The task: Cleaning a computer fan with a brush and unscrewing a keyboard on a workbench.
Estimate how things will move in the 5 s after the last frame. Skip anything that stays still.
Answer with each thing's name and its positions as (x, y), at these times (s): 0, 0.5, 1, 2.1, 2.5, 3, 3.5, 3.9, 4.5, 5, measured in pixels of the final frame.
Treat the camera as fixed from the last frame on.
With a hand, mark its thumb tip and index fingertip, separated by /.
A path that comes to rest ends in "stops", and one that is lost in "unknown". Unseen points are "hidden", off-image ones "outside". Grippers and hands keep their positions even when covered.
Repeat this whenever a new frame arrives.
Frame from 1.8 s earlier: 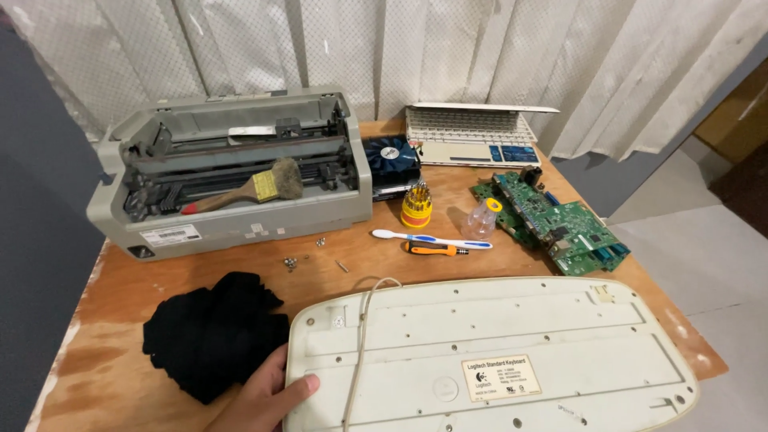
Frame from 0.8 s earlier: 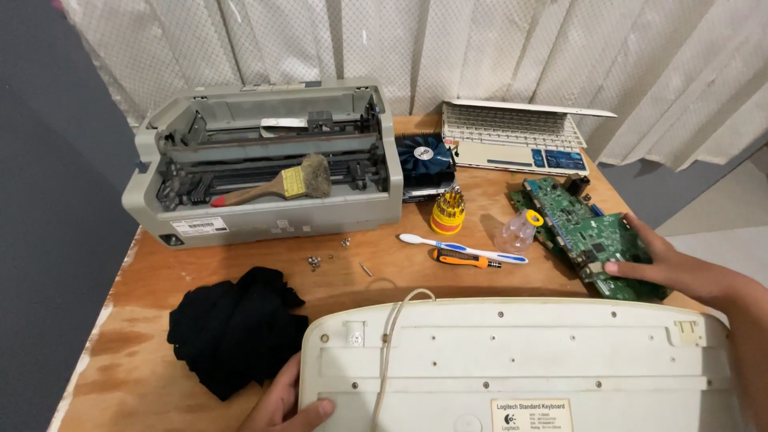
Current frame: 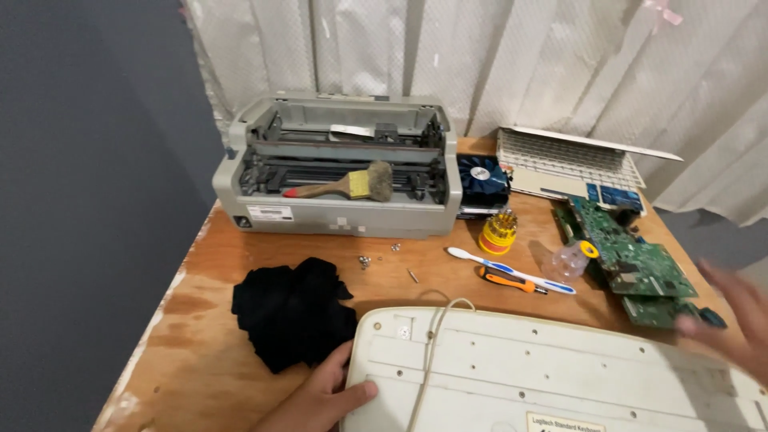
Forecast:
white Logitech keyboard: (546, 396) (531, 386) (493, 371) stops
small metal screwdriver bit: (413, 276) (413, 276) (413, 276) (495, 306) (476, 321) (464, 318) (467, 324) stops
left hand: (375, 384)/(377, 338) (360, 373)/(360, 337) (315, 361)/(324, 344) (396, 327)/(404, 298) (396, 326)/(401, 302) stops

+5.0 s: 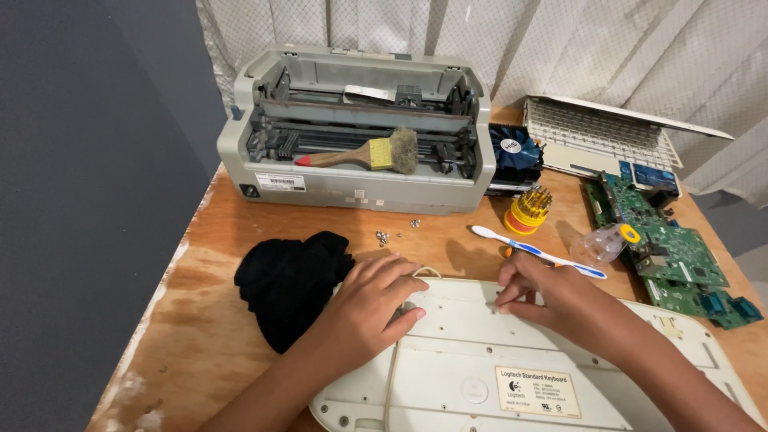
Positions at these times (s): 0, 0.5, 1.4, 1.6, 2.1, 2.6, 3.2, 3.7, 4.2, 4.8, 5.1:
orange and black screwdriver: (528, 257) (532, 256) (536, 256) (551, 248) outside (744, 383) (754, 342) (667, 244) (603, 239) (565, 264) (559, 267)
small metal screwdriver bit: (497, 307) (477, 286) (442, 249) stops
small metal screwdriver bit: hidden hidden hidden hidden hidden hidden (533, 208) (503, 208) (503, 200) (516, 296) (509, 292)
left hand: (420, 313)/(424, 289) (420, 312)/(424, 289) (410, 288)/(415, 267) (392, 263)/(397, 238) (444, 225)/(476, 229) (471, 219)/(487, 222) (529, 217)/(528, 214) (492, 211)/(507, 203) (498, 207)/(513, 180) (479, 287)/(490, 267) (450, 299)/(467, 281)
right hand: (505, 310)/(510, 292) (506, 293)/(503, 274) (544, 266)/(523, 232) (543, 253)/(533, 233) (750, 317)/outside (722, 381)/(708, 370) (679, 341)/(712, 305) (598, 253)/(627, 213) (576, 251)/(587, 213) (572, 264)/(591, 234) (565, 272)/(592, 244)

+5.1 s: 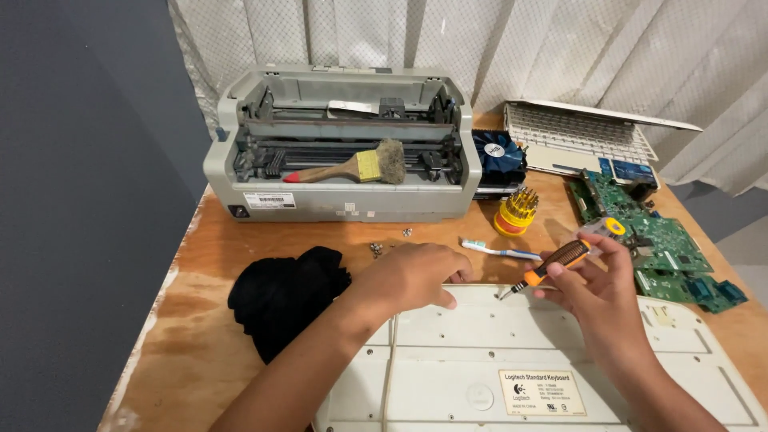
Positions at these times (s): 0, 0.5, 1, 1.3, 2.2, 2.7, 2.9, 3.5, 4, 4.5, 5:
orange and black screwdriver: (552, 265) (546, 264) (521, 255) (519, 256) (514, 251) (517, 259) (520, 263) (524, 263) (530, 253) stops
left hand: (448, 305)/(463, 286) (447, 305)/(464, 284) (447, 305)/(463, 284) (448, 304)/(462, 285) (503, 271)/(518, 245) (505, 272)/(519, 257) (516, 278)/(519, 272) (526, 292)/(524, 256) (520, 283)/(518, 246) (519, 281)/(514, 237) (522, 287)/(512, 238)
right hand: (558, 270)/(581, 241) (546, 274)/(575, 240) (511, 277)/(536, 230) (514, 269)/(535, 224) (516, 272)/(520, 226) (522, 268)/(518, 233) (529, 272)/(520, 242) (522, 280)/(527, 243) (520, 268)/(539, 231) (523, 274)/(530, 238) (512, 274)/(535, 242)

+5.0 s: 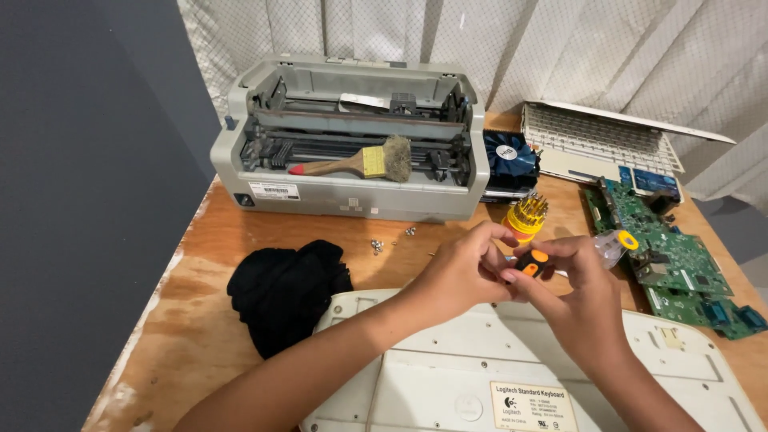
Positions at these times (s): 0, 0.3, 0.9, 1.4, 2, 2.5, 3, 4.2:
orange and black screwdriver: (529, 265) (518, 262) (525, 265) (526, 277) (526, 264) (539, 270) (521, 268) (512, 263)
left hand: (521, 296)/(514, 245) (515, 293)/(514, 244) (516, 287)/(507, 241) (509, 291)/(525, 280) (516, 288)/(525, 271) (518, 298)/(521, 274) (512, 290)/(525, 274) (511, 299)/(512, 273)
right hand: (512, 282)/(539, 251) (513, 281)/(525, 239) (516, 281)/(525, 243) (528, 289)/(526, 257) (527, 281)/(532, 243) (524, 284)/(533, 247) (527, 277)/(520, 246) (514, 278)/(521, 245)

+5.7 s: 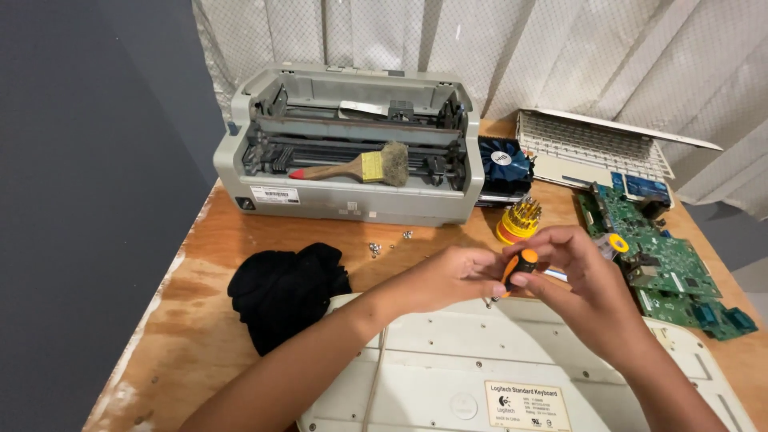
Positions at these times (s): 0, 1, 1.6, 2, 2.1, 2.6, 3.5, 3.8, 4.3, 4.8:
orange and black screwdriver: (517, 270) (537, 266) (516, 257) (523, 268) (526, 264) (524, 269) (519, 269) (522, 263) (509, 265) (535, 256)
left hand: (505, 295)/(512, 282) (521, 299)/(514, 277) (510, 289)/(516, 270) (509, 297)/(511, 278) (510, 294)/(522, 268) (511, 301)/(507, 270) (518, 307)/(518, 239) (521, 302)/(515, 243) (515, 302)/(502, 249) (488, 310)/(493, 306)
right hand: (518, 284)/(523, 250) (508, 274)/(522, 236) (516, 276)/(538, 237) (512, 288)/(526, 245) (516, 283)/(530, 248) (512, 283)/(517, 246) (519, 283)/(518, 243) (517, 281)/(528, 243) (505, 285)/(518, 237) (552, 262)/(548, 223)

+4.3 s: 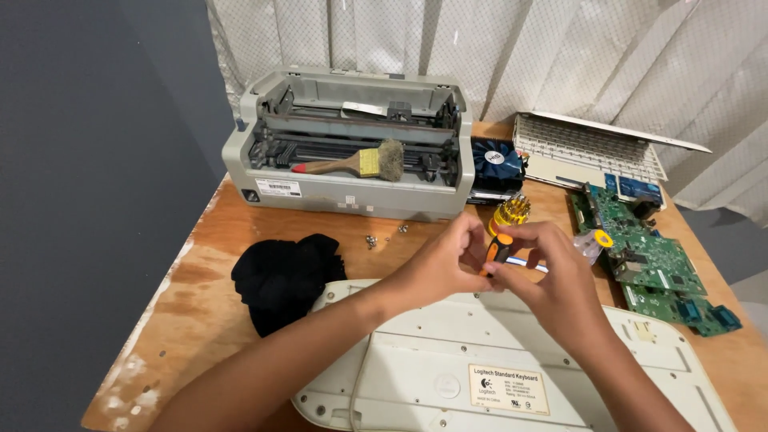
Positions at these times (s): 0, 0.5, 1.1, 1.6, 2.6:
orange and black screwdriver: (496, 253) (520, 244) (586, 245) (509, 261) (503, 262)
small metal screwdriver bit: hidden (486, 283) (528, 275) (480, 291) (479, 294)
left hand: (501, 288)/(490, 239) (476, 297)/(482, 294) (479, 290)/(476, 292) (471, 293)/(472, 286) (478, 291)/(483, 296)
right hand: (491, 272)/(504, 226) (535, 250)/(533, 214) (594, 264)/(612, 220) (518, 272)/(519, 238) (511, 271)/(513, 236)

